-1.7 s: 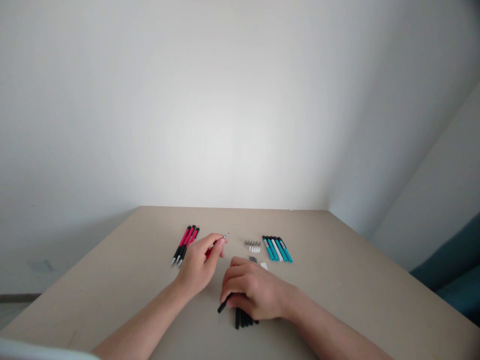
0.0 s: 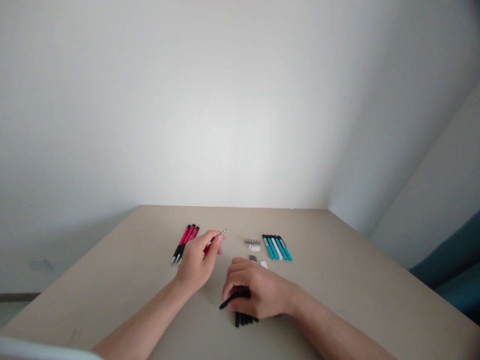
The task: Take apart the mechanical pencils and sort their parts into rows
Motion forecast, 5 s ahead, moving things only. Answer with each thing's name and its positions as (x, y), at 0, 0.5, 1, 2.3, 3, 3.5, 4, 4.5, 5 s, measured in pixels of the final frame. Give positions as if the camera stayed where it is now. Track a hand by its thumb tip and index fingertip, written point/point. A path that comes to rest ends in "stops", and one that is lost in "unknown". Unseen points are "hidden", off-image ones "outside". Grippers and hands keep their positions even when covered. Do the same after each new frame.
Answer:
long black tube: (227, 302) (229, 300) (233, 303) (232, 303) (227, 304) (216, 299) (213, 298) (215, 297) (210, 315)
thin white refill tube: (223, 232) (223, 232) (223, 232) (241, 273) (243, 273) (240, 271) (230, 264) stops
left hand: (220, 239)/(225, 241) (220, 239)/(225, 241) (220, 239)/(225, 242) (237, 274)/(235, 287) (238, 273)/(237, 288) (235, 272)/(232, 287) (227, 264)/(220, 278) (225, 261)/(219, 278) (224, 267)/(217, 280)
right hand: (231, 308)/(224, 306) (230, 309)/(221, 304) (236, 313)/(224, 316) (262, 287)/(260, 282) (256, 279)/(253, 281) (255, 276)/(253, 278) (255, 275)/(254, 278) (252, 281)/(246, 286) (242, 327)/(222, 326)

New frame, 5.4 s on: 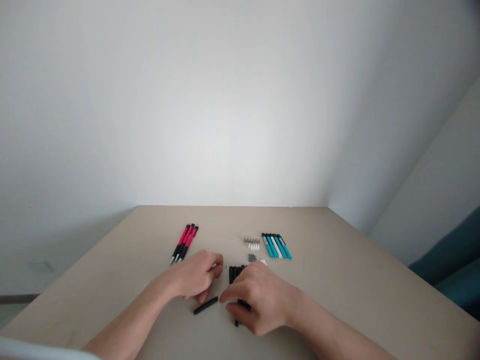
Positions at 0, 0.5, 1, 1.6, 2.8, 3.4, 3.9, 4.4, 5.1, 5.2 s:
long black tube: (205, 305) (203, 296) (204, 310) (225, 309) (229, 315) (229, 316) (230, 317) (229, 320) (230, 311) (230, 311)
thin white refill tube: (226, 266) (222, 256) (222, 253) (230, 267) (234, 275) (233, 269) (231, 261) (232, 261) (235, 263) (235, 265)
left hand: (222, 268)/(216, 283) (221, 258)/(214, 272) (220, 256)/(214, 268) (230, 271)/(222, 281) (235, 279)/(225, 287) (232, 274)/(225, 284) (232, 263)/(223, 276) (233, 263)/(225, 276) (235, 261)/(229, 278) (235, 261)/(229, 280)
right hand: (234, 309)/(225, 309) (225, 307)/(219, 309) (215, 323)/(217, 325) (263, 282)/(267, 287) (259, 296)/(259, 294) (254, 280)/(258, 282) (235, 320)/(232, 308) (233, 332)/(234, 325) (239, 257)/(238, 251) (237, 259)/(236, 264)

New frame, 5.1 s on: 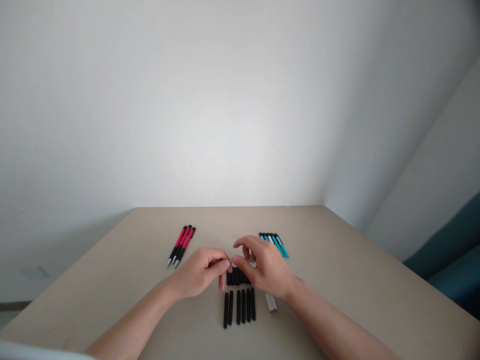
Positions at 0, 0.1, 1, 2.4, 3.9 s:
thin white refill tube: (233, 264) (232, 265) (231, 279) (234, 277) (243, 274)
small metal spring: hidden (232, 262) (248, 245) hidden (245, 259)
left hand: (232, 262)/(226, 279) (232, 262)/(226, 280) (230, 280)/(218, 297) (233, 281)/(224, 296) (227, 252)/(220, 267)
right hand: (236, 258)/(235, 251) (234, 260)/(234, 265) (253, 245)/(251, 249) (255, 252)/(242, 259) (240, 279)/(239, 274)

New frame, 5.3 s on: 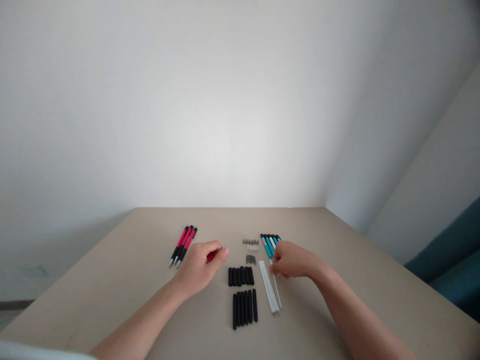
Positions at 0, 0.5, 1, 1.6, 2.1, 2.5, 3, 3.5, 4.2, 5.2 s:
pink pencil barrel with black clip: (211, 256) (212, 256) (211, 256) (211, 257) (211, 257) (211, 257) (211, 256) (220, 272) (235, 240) (229, 238)
left hand: (228, 250)/(220, 267) (228, 250)/(220, 268) (228, 250)/(219, 269) (228, 251)/(219, 269) (227, 250)/(219, 268) (227, 251)/(219, 268) (228, 251)/(218, 269) (217, 246)/(231, 229) (222, 241)/(224, 239) (214, 232)/(216, 231)
right hand: (278, 271)/(281, 278) (275, 270)/(276, 277) (275, 263)/(264, 258) (274, 264)/(264, 260) (275, 267)/(263, 260) (276, 266)/(259, 261) (277, 266)/(259, 263) (232, 275)/(226, 264) (246, 239)/(244, 244) (243, 247)/(243, 256)

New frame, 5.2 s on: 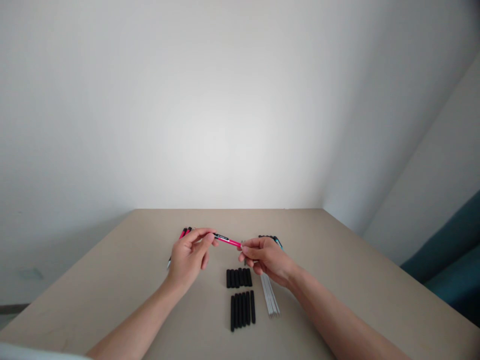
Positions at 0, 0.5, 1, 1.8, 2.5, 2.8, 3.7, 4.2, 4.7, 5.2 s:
pink pencil barrel with black clip: (227, 240) (225, 240) (225, 241) (225, 242) (232, 245) (235, 250) (289, 247) (288, 251) stops
left hand: (212, 234)/(215, 234) (212, 233)/(214, 233) (212, 234)/(214, 234) (213, 235)/(214, 235) (217, 240)/(221, 239) (222, 244)/(226, 244) (219, 242)/(221, 238) (220, 243)/(222, 240) (186, 236)/(187, 235) (187, 245)/(186, 248)
right hand: (241, 249)/(241, 258) (255, 235)/(253, 238) (262, 238)/(259, 240) (261, 248)/(257, 247) (252, 240)/(247, 244) (241, 253)/(237, 252) (291, 245)/(289, 244) (290, 245)/(286, 246) (285, 236)/(284, 237) (268, 229)/(264, 233)

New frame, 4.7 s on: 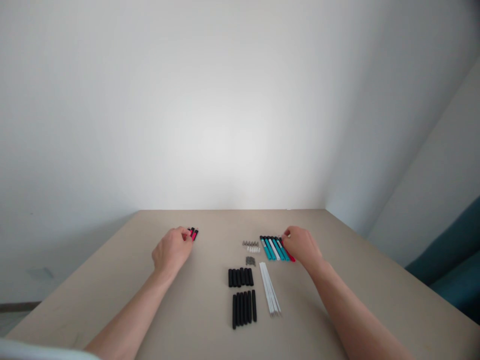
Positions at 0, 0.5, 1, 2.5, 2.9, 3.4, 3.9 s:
pink mechanical pencil with black grip: (193, 237) (192, 244) (223, 255) (228, 229) (230, 231) (222, 231) (221, 232)
left hand: (189, 236)/(190, 235) (190, 245)/(189, 248) (228, 255)/(225, 255) (218, 232)/(219, 232) (229, 237)/(236, 239) (228, 238)/(237, 233) (230, 238)/(231, 244)
right hand: (286, 236)/(285, 237) (269, 229)/(265, 233) (235, 250)/(234, 255) (246, 223)/(244, 229) (226, 246)/(225, 249) (229, 243)/(227, 263) (229, 241)/(229, 259)

